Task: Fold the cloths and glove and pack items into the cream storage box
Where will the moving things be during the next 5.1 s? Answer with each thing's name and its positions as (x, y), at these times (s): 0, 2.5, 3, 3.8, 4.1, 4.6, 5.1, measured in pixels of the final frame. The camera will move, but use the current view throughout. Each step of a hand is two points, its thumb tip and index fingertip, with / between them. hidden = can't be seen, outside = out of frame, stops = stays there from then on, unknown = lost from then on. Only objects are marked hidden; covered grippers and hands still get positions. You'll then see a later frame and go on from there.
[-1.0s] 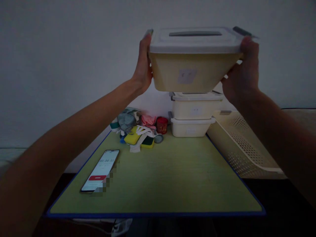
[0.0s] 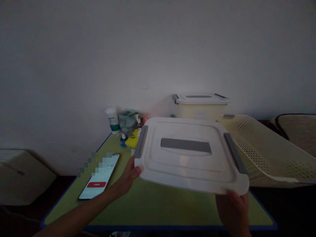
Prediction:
cream storage box: hidden (185, 184) (183, 163) stops
white lid with grey handle: (187, 150) (186, 154) (187, 155) (188, 154) (193, 141) (204, 112) (204, 98)
left hand: (141, 164)/(144, 155) (153, 147)/(152, 148) (147, 160)/(147, 144) (156, 173)/(156, 151) (159, 163)/(159, 139) (176, 127)/(173, 113) (184, 106)/(181, 100)

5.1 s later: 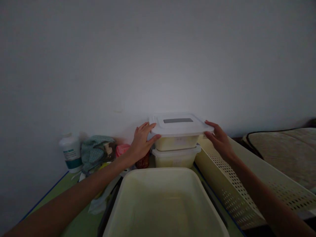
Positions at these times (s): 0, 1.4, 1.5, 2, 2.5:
left hand: (159, 133)/(156, 125) (159, 124)/(156, 118) (159, 124)/(156, 118) (161, 124)/(157, 119) (159, 123)/(154, 117)
right hand: (204, 130)/(204, 122) (199, 122)/(198, 118) (199, 122)/(198, 117) (199, 122)/(199, 118) (199, 121)/(203, 114)

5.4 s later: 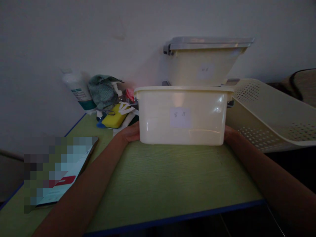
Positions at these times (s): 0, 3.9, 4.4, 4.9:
cream storage box: (183, 115) (216, 121) stops
left hand: (151, 125)/(154, 122) (185, 134)/(181, 124) (184, 134)/(180, 125) (147, 124)/(141, 109)

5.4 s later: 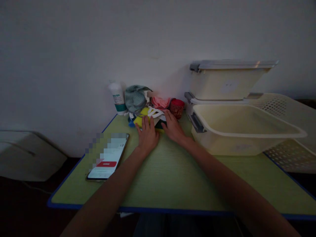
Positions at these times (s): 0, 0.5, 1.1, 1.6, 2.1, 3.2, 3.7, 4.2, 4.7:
yellow sponge: (143, 117) (143, 117) (143, 117) (143, 117) (143, 117) (145, 115) (135, 105) (155, 115) (155, 115)
left hand: (156, 130)/(151, 116) (158, 130)/(152, 116) (142, 122)/(135, 114) (135, 118)/(128, 112) (129, 114)/(123, 109) (148, 123)/(140, 108) (137, 112)/(128, 104) (155, 123)/(149, 111) (157, 126)/(151, 113)
right hand: (163, 123)/(162, 111) (160, 124)/(158, 119) (160, 124)/(159, 119) (160, 124)/(159, 120) (160, 124)/(159, 120) (163, 124)/(161, 120) (163, 124)/(161, 119) (157, 128)/(160, 111) (158, 129)/(164, 107)

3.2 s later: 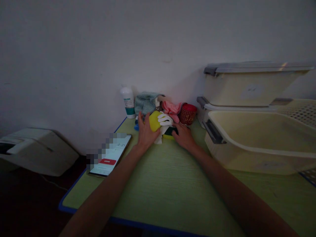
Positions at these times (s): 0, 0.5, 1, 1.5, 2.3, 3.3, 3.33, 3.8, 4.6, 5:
yellow sponge: (155, 120) (146, 110) (166, 120) (165, 121) (165, 121) (165, 121) (165, 121) (155, 113) (170, 120) (177, 121)
left hand: (158, 128)/(150, 113) (147, 117)/(138, 109) (165, 130)/(160, 117) (167, 132)/(162, 118) (163, 128)/(157, 121) (168, 132)/(159, 119) (167, 132)/(158, 119) (157, 121)/(148, 111) (167, 126)/(165, 122) (156, 121)/(162, 126)
right hand: (173, 130)/(171, 125) (173, 130)/(171, 125) (167, 135)/(171, 117) (168, 136)/(175, 113) (172, 135)/(170, 120) (172, 135)/(171, 120) (172, 134)/(171, 120) (170, 132)/(169, 126) (174, 131)/(170, 121) (176, 136)/(173, 127)

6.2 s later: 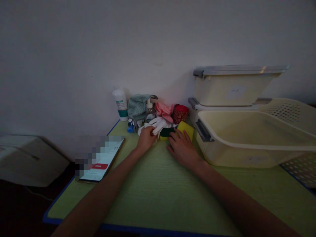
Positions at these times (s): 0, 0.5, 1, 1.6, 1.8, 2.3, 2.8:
white glove: (159, 125) (155, 120) (149, 116) (171, 128) (178, 127) (176, 130) (181, 127)
left hand: (156, 134)/(157, 131) (147, 120)/(145, 120) (141, 118)/(142, 111) (165, 130)/(164, 128) (169, 141)/(174, 140) (158, 119)/(158, 115) (170, 104)/(169, 103)
right hand: (168, 145)/(168, 140) (169, 146)/(168, 141) (169, 146)/(168, 141) (171, 143)/(165, 136) (167, 142)/(166, 129) (167, 147)/(167, 134) (167, 147)/(167, 135)

